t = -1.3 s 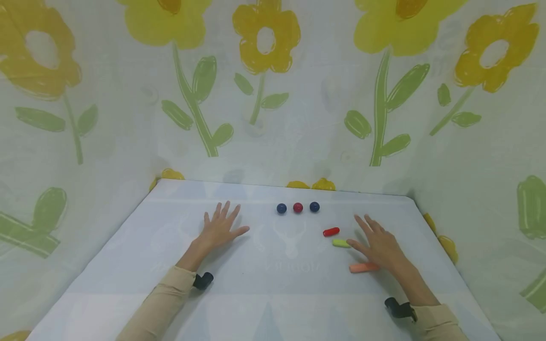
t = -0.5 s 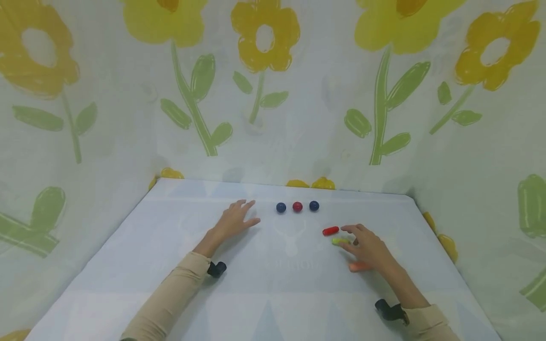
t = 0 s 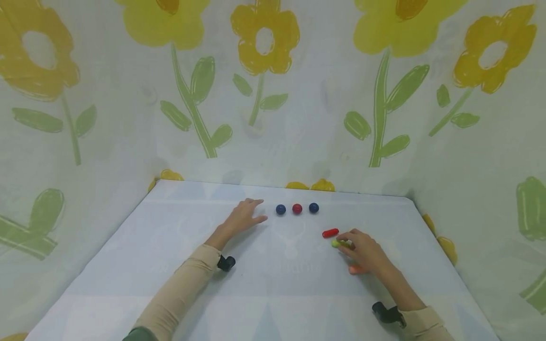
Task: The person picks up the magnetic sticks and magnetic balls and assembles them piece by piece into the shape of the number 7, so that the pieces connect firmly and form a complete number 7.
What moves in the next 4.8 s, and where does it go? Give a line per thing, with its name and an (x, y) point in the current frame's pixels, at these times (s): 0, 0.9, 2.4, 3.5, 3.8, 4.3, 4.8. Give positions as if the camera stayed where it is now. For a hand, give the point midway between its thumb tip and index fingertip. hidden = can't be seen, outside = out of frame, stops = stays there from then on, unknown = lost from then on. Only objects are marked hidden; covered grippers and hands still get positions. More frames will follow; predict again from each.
dark blue magnetic ball: (281, 209) (281, 209) (281, 211) (276, 214) (276, 219) (276, 224) (277, 228)
left hand: (263, 210) (274, 210) (282, 211) (276, 215) (277, 219) (276, 226) (277, 229)

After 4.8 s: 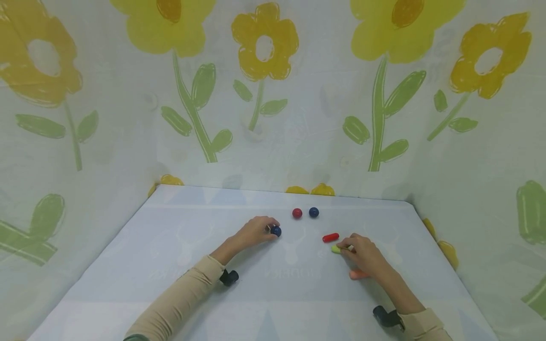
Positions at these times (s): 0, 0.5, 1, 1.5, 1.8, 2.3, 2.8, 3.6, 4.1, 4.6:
yellow-green magnetic stick: (340, 249) (339, 250) (340, 249) (339, 249) (340, 250) (338, 248) (336, 244) (328, 236) (320, 235) (316, 236)
right hand: (339, 252) (338, 252) (338, 253) (339, 254) (340, 253) (339, 252) (337, 247) (326, 240) (319, 239) (315, 240)

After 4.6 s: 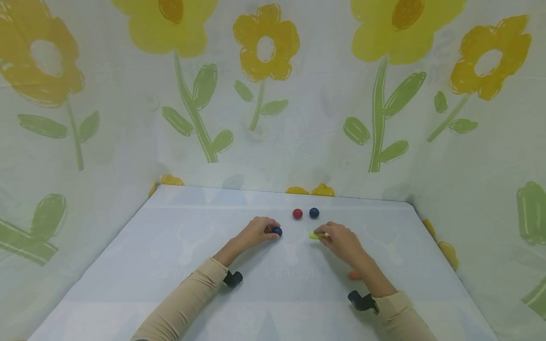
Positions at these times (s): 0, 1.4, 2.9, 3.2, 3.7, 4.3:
yellow-green magnetic stick: (317, 236) (306, 237) (293, 234) stops
right hand: (316, 240) (304, 240) (291, 236) stops

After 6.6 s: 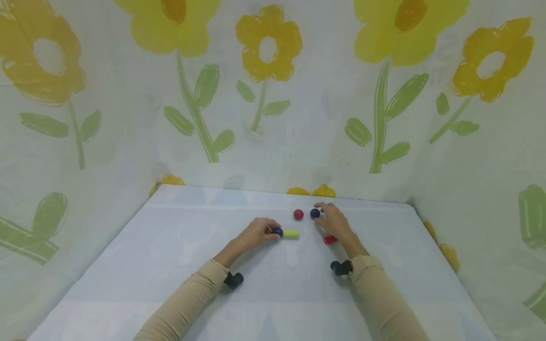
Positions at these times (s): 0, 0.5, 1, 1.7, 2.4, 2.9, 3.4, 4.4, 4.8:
dark blue magnetic ball: (315, 214) (315, 213) (316, 214) (317, 214) (316, 218) (314, 224) (311, 229) (309, 234) (308, 235)
right hand: (313, 214) (312, 215) (313, 215) (314, 215) (314, 220) (312, 226) (308, 231) (306, 237) (305, 238)

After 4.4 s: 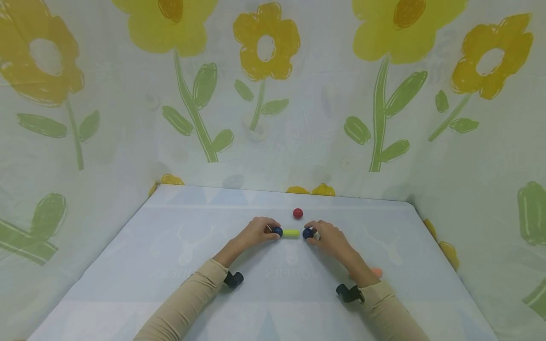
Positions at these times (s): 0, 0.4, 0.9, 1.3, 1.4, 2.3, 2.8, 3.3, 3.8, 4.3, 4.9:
long orange magnetic stick: (376, 273) (376, 273) (376, 273) (376, 273) (376, 273) (376, 273) (376, 273) (376, 273) (376, 273) (376, 273) (359, 271)
right hand: (305, 237) (304, 237) (303, 237) (303, 237) (303, 237) (302, 237) (313, 238) (336, 249) (350, 262) (350, 269) (356, 275)

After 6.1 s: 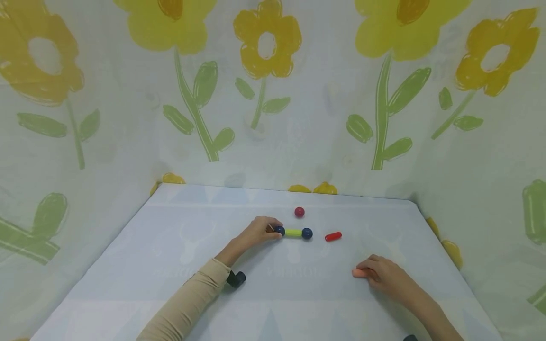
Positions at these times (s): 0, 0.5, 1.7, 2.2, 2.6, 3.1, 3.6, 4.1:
long orange magnetic stick: (362, 273) (359, 272) (342, 264) (340, 261) (337, 262) (332, 265) (326, 266) (322, 266)
right hand: (362, 277) (360, 277) (337, 266) (332, 261) (329, 258) (324, 257) (319, 259) (315, 260)

